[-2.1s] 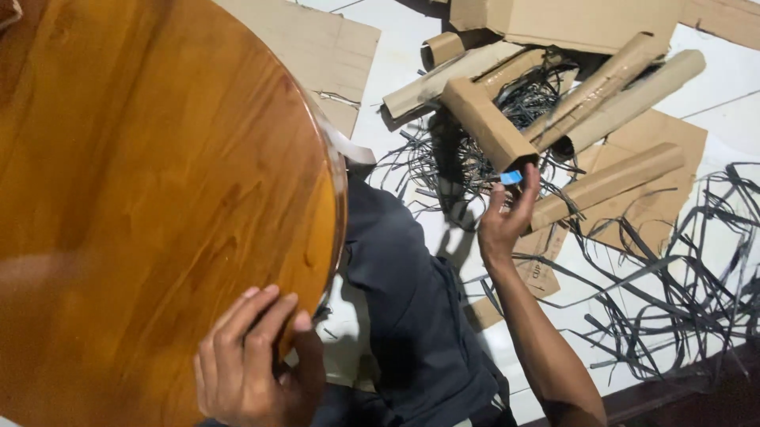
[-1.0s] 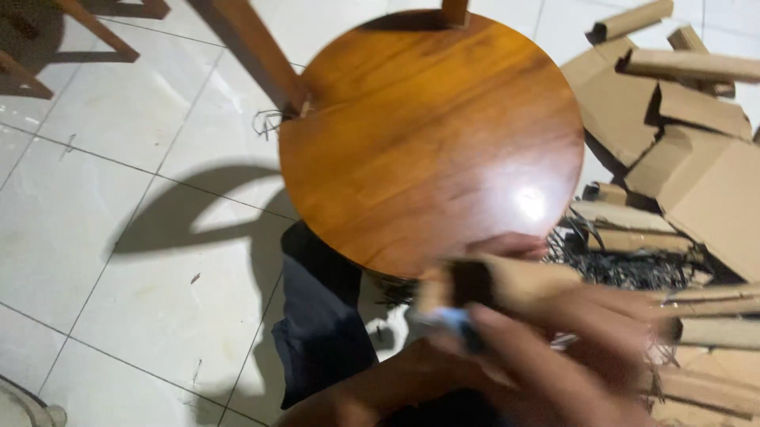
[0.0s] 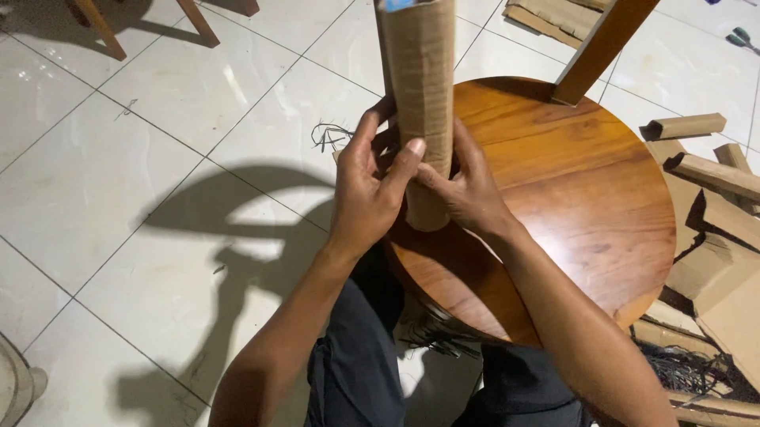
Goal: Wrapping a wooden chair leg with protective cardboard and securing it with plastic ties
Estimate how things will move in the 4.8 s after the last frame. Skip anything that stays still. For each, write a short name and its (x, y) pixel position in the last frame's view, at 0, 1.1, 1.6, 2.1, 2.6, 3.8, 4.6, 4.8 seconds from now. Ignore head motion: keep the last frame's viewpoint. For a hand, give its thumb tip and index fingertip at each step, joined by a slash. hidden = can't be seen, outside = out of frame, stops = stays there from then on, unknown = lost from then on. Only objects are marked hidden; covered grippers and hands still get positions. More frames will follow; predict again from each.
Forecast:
folded brown cardboard sleeve: (422, 107) (392, 45) (393, 33) (382, 45) (380, 46) (363, 52) (367, 45) (367, 43)
left hand: (421, 148)/(409, 104) (363, 76)/(347, 44) (421, 32)/(412, 24) (411, 59)/(412, 66) (408, 49)/(398, 41) (405, 38)/(350, 11) (407, 25)/(376, 10) (407, 27)/(370, 13)
right hand: (409, 170)/(427, 109) (369, 108)/(400, 73) (363, 110)/(384, 71) (366, 134)/(390, 99) (363, 134)/(379, 100) (349, 134)/(364, 102) (407, 44)/(385, 79) (403, 37)/(376, 78)

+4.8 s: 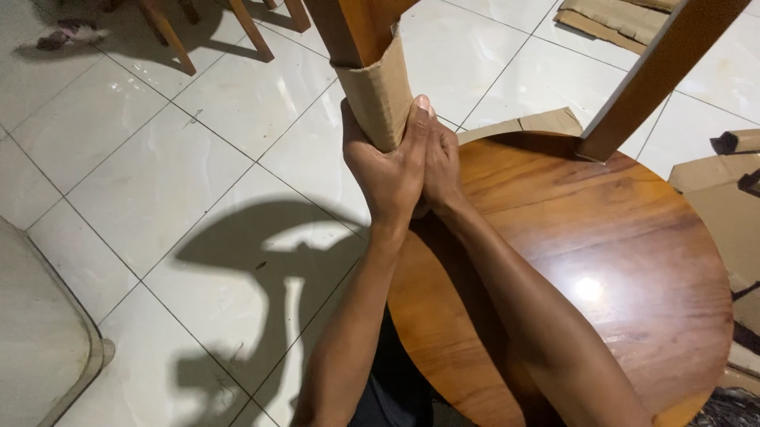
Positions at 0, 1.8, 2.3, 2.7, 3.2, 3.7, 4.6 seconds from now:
black plastic tie strip: hidden (731, 333) (712, 339) outside (606, 179) (415, 79) (333, 103)
right hand: (426, 107)/(396, 148) (758, 329)/(758, 327) (716, 349)/(711, 354) outside (633, 200)/(633, 196) (392, 106)/(374, 70) (362, 118)/(377, 78)

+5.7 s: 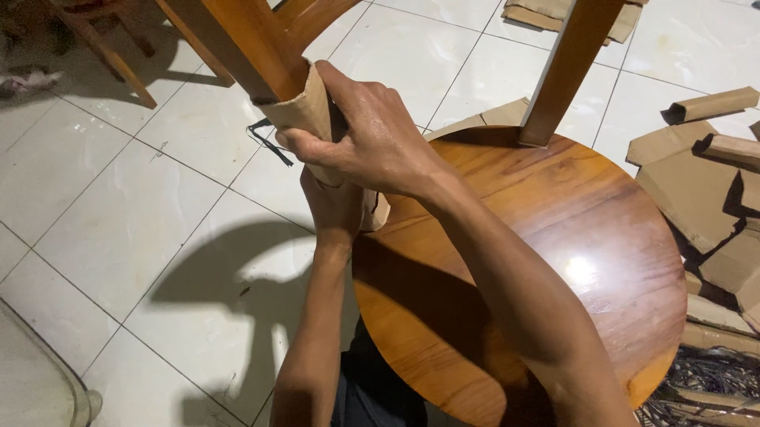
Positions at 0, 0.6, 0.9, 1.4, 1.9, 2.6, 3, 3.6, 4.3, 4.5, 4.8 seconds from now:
black plastic tie strip: (261, 130) (261, 132) (266, 135) (263, 130) (261, 131) (264, 125) (262, 152) (285, 138) (298, 166) (292, 149) (282, 143)
left hand: (376, 157)/(359, 137) (372, 155)/(357, 138) (372, 157)/(358, 138) (369, 154)/(358, 137) (363, 151)/(348, 134) (265, 150)/(308, 124) (280, 131)/(294, 122) (287, 150)/(280, 143) (315, 153)/(314, 156) (300, 148)/(292, 137) (292, 146)/(284, 136)
right hand: (291, 141)/(301, 95) (291, 141)/(300, 91) (292, 140)/(307, 99) (289, 136)/(304, 95) (290, 136)/(305, 100) (291, 134)/(303, 98) (289, 144)/(309, 93) (378, 115)/(381, 137) (305, 157)/(331, 166) (325, 109)/(313, 112) (321, 126)/(311, 128)

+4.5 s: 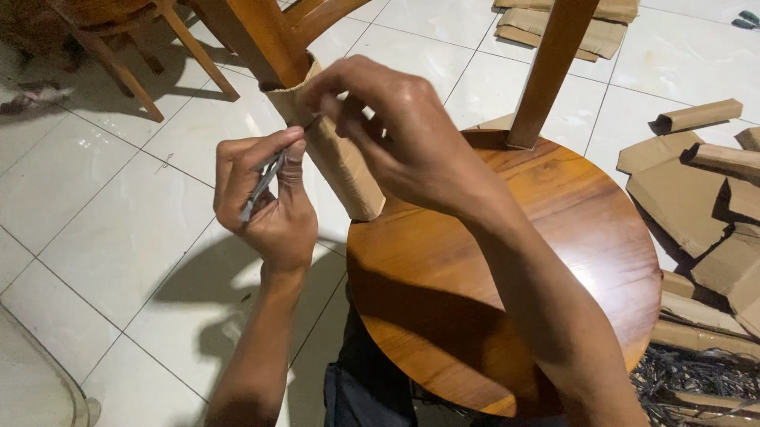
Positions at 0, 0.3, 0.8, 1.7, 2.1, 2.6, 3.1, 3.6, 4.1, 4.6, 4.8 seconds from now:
black plastic tie strip: (292, 142) (284, 138) (294, 129) (312, 154) (306, 148) (312, 111) (307, 122) (316, 116) stops
left hand: (300, 143)/(293, 132) (293, 140)/(285, 131) (327, 181)/(316, 177) (297, 125)/(299, 145) (288, 119)/(315, 144) (245, 141)/(262, 133) (215, 125)/(232, 129) (228, 109)/(236, 117) (229, 106)/(233, 113) (227, 109)/(236, 118) (227, 114)/(243, 121)
right hand: (322, 104)/(311, 107) (319, 124)/(310, 125) (320, 127)/(305, 120) (328, 137)/(311, 133) (312, 127)/(301, 124) (341, 99)/(333, 95) (335, 100)/(341, 137) (400, 88)/(362, 77) (333, 124)/(326, 121) (332, 126)/(328, 95) (327, 127)/(324, 114)

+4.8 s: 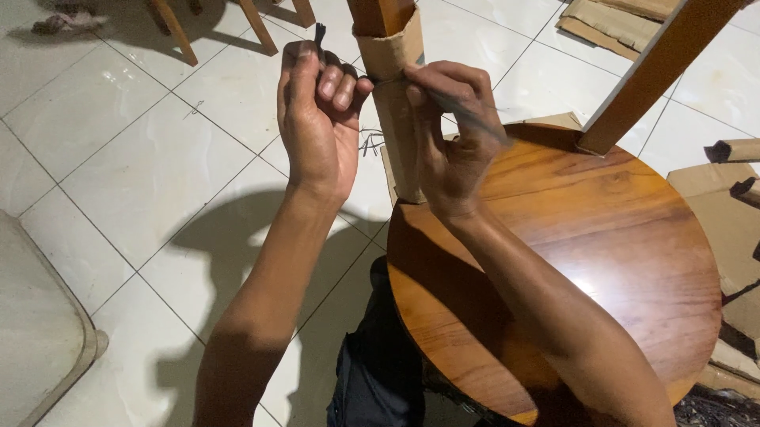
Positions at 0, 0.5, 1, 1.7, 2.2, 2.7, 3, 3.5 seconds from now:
black plastic tie strip: (397, 78) (392, 77) (386, 90) (389, 87) (393, 103) (391, 94) (406, 94) (407, 92)
left hand: (307, 62)/(320, 73) (301, 66)/(308, 58) (379, 147)/(375, 138) (383, 95)/(376, 73) (357, 82)/(367, 73) (400, 87)/(391, 79) (388, 89)/(390, 90) (396, 89)/(400, 86)
right hand: (406, 94)/(410, 78) (411, 79)/(407, 71) (383, 82)/(393, 63) (399, 86)/(394, 90) (401, 95)/(401, 90) (407, 86)/(412, 76) (405, 76)/(410, 74) (402, 93)/(411, 98)

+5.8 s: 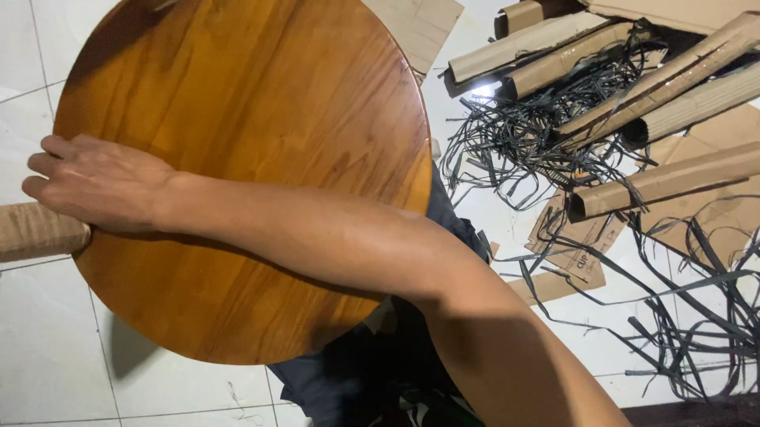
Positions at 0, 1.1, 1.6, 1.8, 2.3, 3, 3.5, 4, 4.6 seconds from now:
black plastic tie strip: hidden hidden hidden hidden hidden (501, 144) (549, 142) outside outside
right hand: (56, 196)/(47, 189) (51, 206)/(41, 196) (54, 192)/(38, 182) (58, 194)/(34, 178) (480, 111)/(484, 96) (500, 153)/(501, 142) (570, 93)/(579, 66) (22, 144)/(31, 128) outside

